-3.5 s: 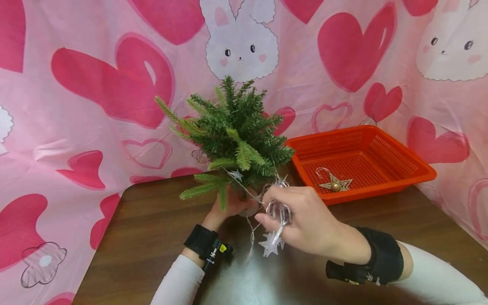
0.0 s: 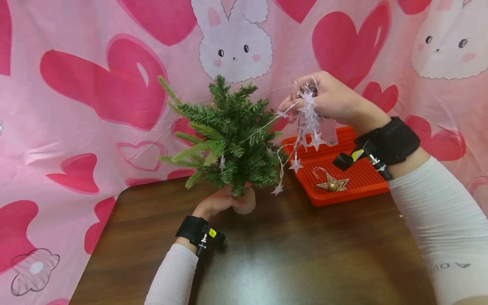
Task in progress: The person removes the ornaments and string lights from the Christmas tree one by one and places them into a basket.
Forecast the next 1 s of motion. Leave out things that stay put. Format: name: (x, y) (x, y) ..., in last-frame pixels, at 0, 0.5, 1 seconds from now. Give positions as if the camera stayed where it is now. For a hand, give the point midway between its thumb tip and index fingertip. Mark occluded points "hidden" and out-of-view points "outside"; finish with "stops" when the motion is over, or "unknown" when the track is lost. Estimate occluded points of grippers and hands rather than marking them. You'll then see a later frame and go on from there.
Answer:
star string lights: hidden (310, 121) (305, 132)

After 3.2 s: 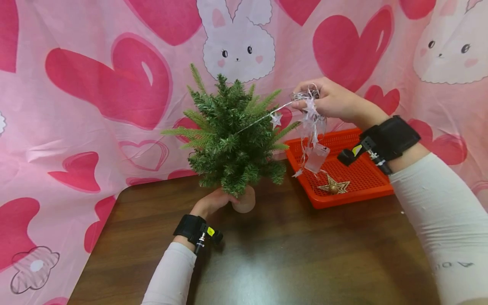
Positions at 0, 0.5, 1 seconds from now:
star string lights: (310, 117) (304, 110) (300, 108)
right hand: (296, 106) (291, 96) (286, 94)

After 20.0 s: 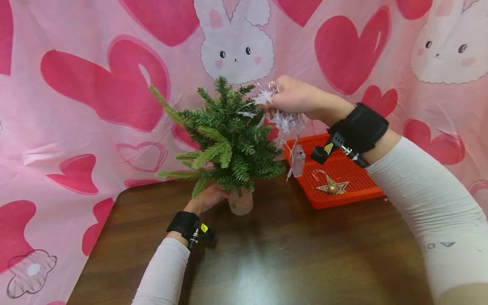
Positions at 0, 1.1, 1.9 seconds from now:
star string lights: (278, 113) (275, 98) hidden
right hand: (271, 109) (264, 87) unknown

